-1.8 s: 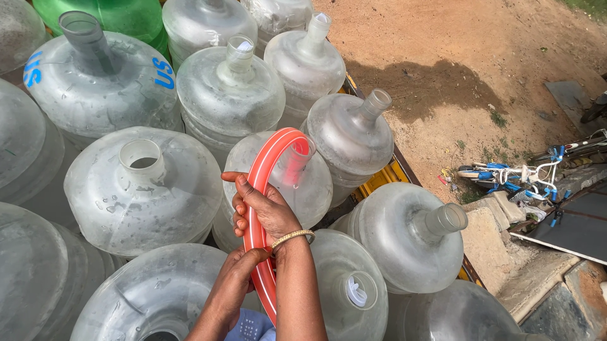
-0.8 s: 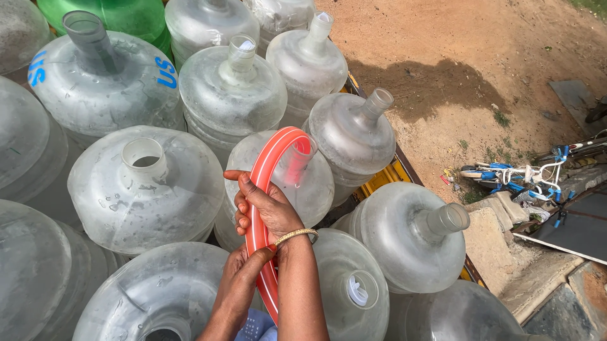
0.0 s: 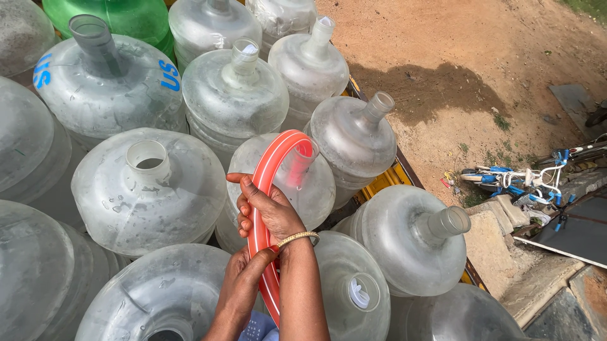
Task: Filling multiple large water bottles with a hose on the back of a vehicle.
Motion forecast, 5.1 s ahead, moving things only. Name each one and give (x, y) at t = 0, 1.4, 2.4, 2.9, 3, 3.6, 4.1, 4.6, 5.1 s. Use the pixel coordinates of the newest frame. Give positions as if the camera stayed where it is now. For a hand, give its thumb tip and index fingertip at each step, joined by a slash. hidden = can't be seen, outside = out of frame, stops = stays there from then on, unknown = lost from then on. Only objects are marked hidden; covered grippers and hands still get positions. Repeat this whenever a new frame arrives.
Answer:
left hand: (269, 251)/(276, 261) (268, 249)/(277, 261) (273, 251)/(279, 259) (281, 254)/(284, 248) (281, 255)/(285, 247) (289, 254)/(289, 245) (288, 254)/(289, 247) (287, 256)/(287, 247) (285, 258)/(273, 230)

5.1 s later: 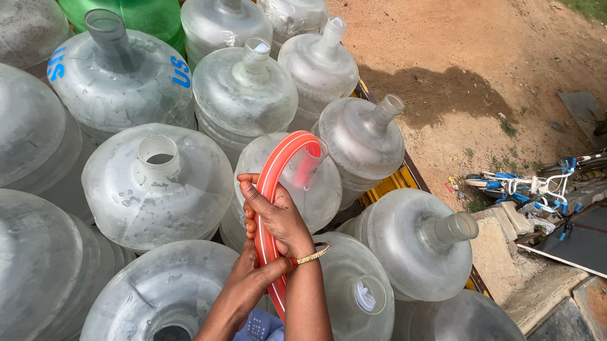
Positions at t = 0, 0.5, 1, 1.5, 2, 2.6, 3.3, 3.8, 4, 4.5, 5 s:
left hand: (285, 262)/(273, 233) (284, 260)/(271, 231) (284, 260)/(277, 243) (285, 261)/(276, 238) (285, 260)/(282, 246) (284, 262)/(272, 239) (284, 264)/(274, 243) (285, 261)/(273, 240) (285, 262)/(281, 250) (282, 263)/(280, 250) (279, 262)/(271, 235)

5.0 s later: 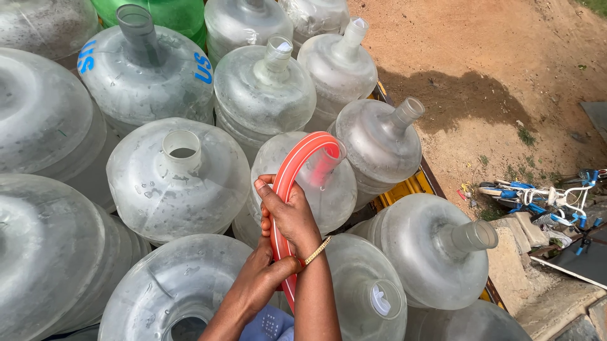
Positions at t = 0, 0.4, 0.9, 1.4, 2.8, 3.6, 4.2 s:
red hose with white stripes: (282, 190) (281, 190) (280, 190) (280, 190) (296, 185) (308, 219) (304, 222)
left hand: (293, 262)/(285, 234) (293, 265)/(293, 249) (297, 257)/(298, 243) (304, 251)/(296, 236) (273, 225)/(294, 223) (313, 247)/(323, 247) (328, 260)/(326, 264)
right hand: (257, 182)/(259, 181) (255, 185)/(259, 181) (256, 185)/(261, 183) (256, 185)/(261, 184) (286, 167)/(310, 142) (332, 166)/(317, 160) (318, 170)/(313, 155)

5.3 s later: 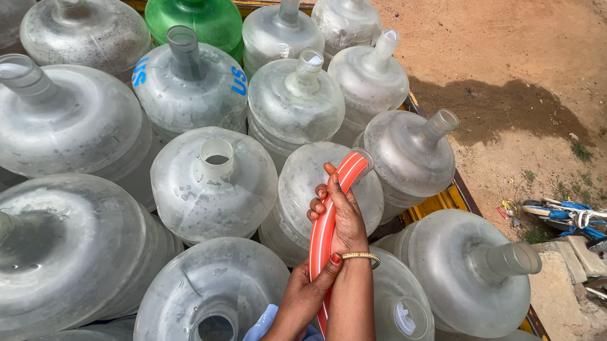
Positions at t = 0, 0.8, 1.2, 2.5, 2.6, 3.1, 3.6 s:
red hose with white stripes: (322, 227) (335, 225) (334, 228) (336, 201) (336, 200) (334, 198) (331, 196)
left hand: (335, 258)/(344, 263) (341, 264)/(348, 253) (341, 265)/(346, 256) (330, 262)/(340, 256) (329, 261)/(339, 254) (321, 258)/(339, 254) (318, 262)/(337, 256)
right hand: (338, 176)/(326, 166) (325, 186)/(346, 167) (327, 187)/(352, 164) (318, 186)/(369, 165) (318, 185)/(368, 164) (312, 185)/(370, 163) (308, 185)/(367, 164)

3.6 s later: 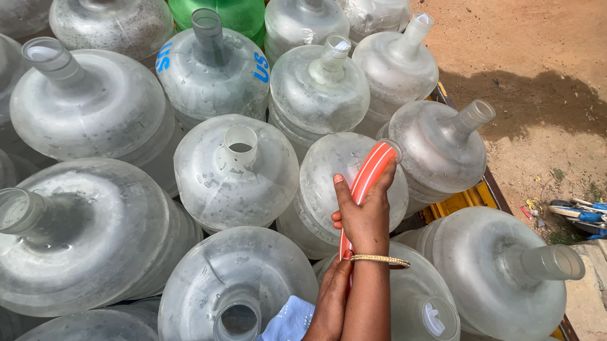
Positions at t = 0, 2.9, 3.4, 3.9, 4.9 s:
red hose with white stripes: (359, 191) (363, 181) (357, 188) (350, 200) (361, 183)
right hand: (337, 179)/(399, 158) (342, 169)/(405, 155) (354, 166)/(376, 161) (359, 165)/(358, 173) (356, 168)/(354, 165)

